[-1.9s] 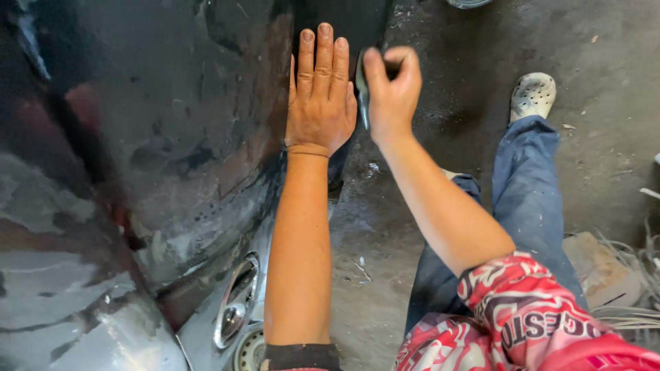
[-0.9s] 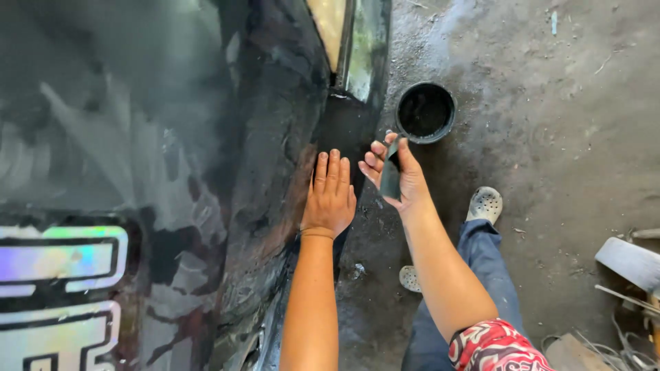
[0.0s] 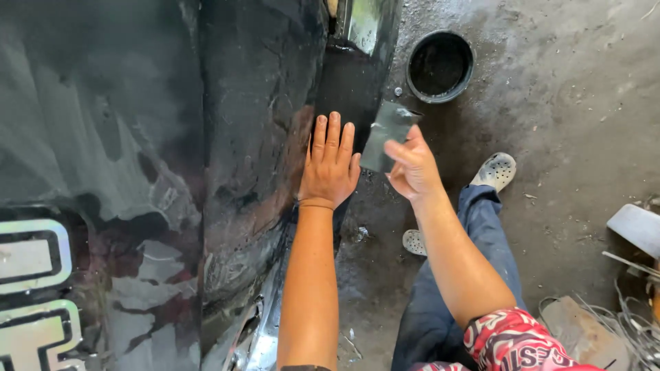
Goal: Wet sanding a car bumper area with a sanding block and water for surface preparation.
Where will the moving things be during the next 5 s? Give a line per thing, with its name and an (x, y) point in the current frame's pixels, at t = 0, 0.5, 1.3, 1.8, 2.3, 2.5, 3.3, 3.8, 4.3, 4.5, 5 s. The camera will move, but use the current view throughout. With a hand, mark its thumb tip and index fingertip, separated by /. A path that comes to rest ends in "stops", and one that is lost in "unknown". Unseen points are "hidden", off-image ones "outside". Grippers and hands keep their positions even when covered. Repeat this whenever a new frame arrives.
dark gray-green folded sandpaper: (388, 134) (389, 103) (386, 81) (392, 75) (391, 75) (378, 108) (371, 139) (377, 113) (385, 81) (379, 111) (376, 126)
left hand: (357, 154)/(349, 124) (355, 152)/(347, 122) (344, 154)/(345, 125) (344, 155)/(346, 124) (344, 151)/(346, 120) stops
right hand: (391, 138)/(393, 120) (381, 110)/(390, 97) (373, 96)/(378, 90) (374, 79)/(381, 77) (373, 81)/(380, 83) (368, 109)/(376, 104) (361, 131)/(370, 126) (364, 115)/(373, 112) (368, 95)/(376, 91) (366, 111)/(373, 109) (365, 119)/(372, 115)

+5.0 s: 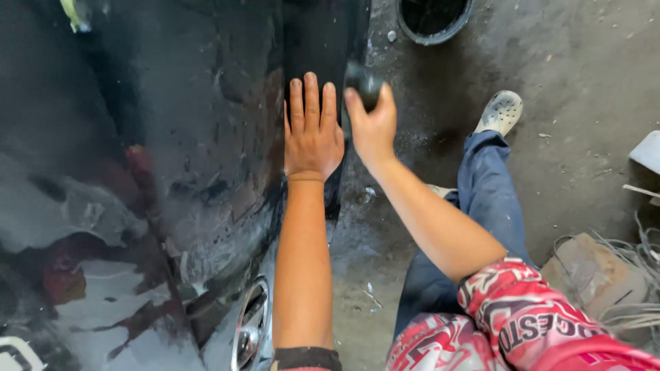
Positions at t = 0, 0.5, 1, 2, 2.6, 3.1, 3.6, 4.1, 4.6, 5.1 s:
dark gray-green folded sandpaper: (363, 85) (357, 85) (363, 79) (366, 135) (496, 132) (462, 183) (399, 176) (335, 168) (335, 162) (332, 169)
right hand: (350, 78)/(358, 72) (347, 78)/(352, 69) (348, 75)/(352, 68) (358, 143)/(364, 130) (516, 131)/(515, 121) (475, 181)/(462, 164) unknown

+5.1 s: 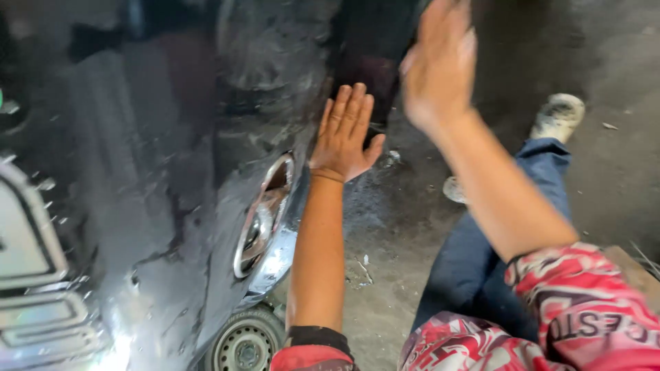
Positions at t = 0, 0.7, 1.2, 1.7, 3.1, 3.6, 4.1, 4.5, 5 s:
dark gray-green folded sandpaper: (404, 55) (395, 66) (399, 51) hidden hidden hidden hidden hidden hidden
right hand: (407, 67)/(425, 17) (390, 100)/(407, 53) (390, 86)/(411, 39) (409, 41)/(429, 7) unknown

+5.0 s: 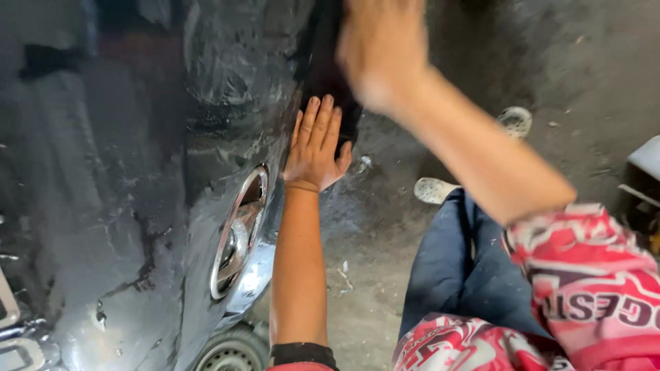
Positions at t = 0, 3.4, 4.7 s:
left hand: (348, 139)/(337, 104) (348, 134)/(339, 102) (391, 147)/(381, 129)
right hand: (342, 68)/(343, 30) (320, 46)/(316, 31) (487, 158)/(449, 144)

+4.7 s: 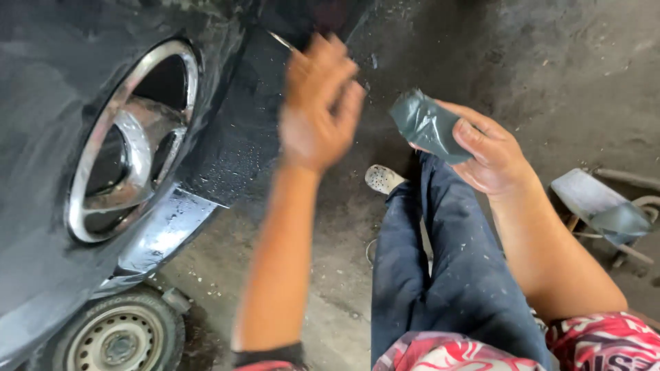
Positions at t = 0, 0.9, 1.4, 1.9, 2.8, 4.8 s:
dark gray-green folded sandpaper: (428, 126) (436, 154) hidden hidden hidden hidden
left hand: (361, 93)/(354, 67) (408, 139)/(403, 139) (311, 76)/(294, 37) (314, 76)/(289, 22) (318, 79)/(290, 18) (312, 73)/(292, 29)
right hand: (464, 126)/(423, 109) (461, 147)/(436, 139) outside/(483, 4) (349, 32)/(343, 1) (306, 68)/(286, 35) outside

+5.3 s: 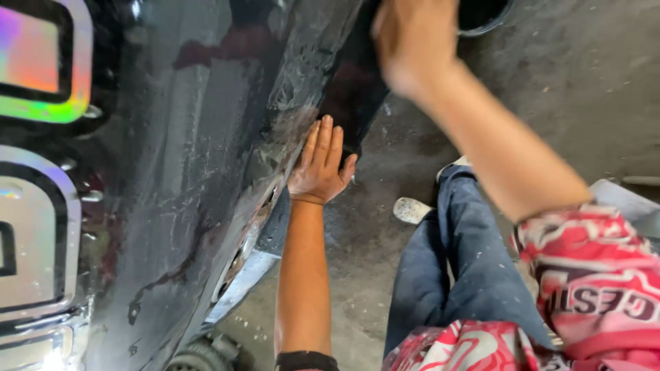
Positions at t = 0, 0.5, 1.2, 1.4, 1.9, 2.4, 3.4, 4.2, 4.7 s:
dark gray-green folded sandpaper: hidden (479, 9) (363, 150) (366, 151) hidden hidden (461, 166) (499, 151) (498, 153)
left hand: (353, 155)/(336, 129) (353, 159)/(336, 132) (347, 157)/(342, 153) (345, 158)/(339, 158) (348, 162)/(342, 146) (350, 160)/(342, 144) (435, 165)/(428, 165) (473, 174)/(465, 174) (496, 161)/(482, 156)
right hand: (375, 64)/(376, 25) outside (386, 167)/(368, 156) (396, 174)/(379, 160) (390, 81)/(391, 52) (473, 17)/(469, 21) (484, 180)/(472, 165) (525, 146)/(522, 141) (519, 137)/(516, 137)

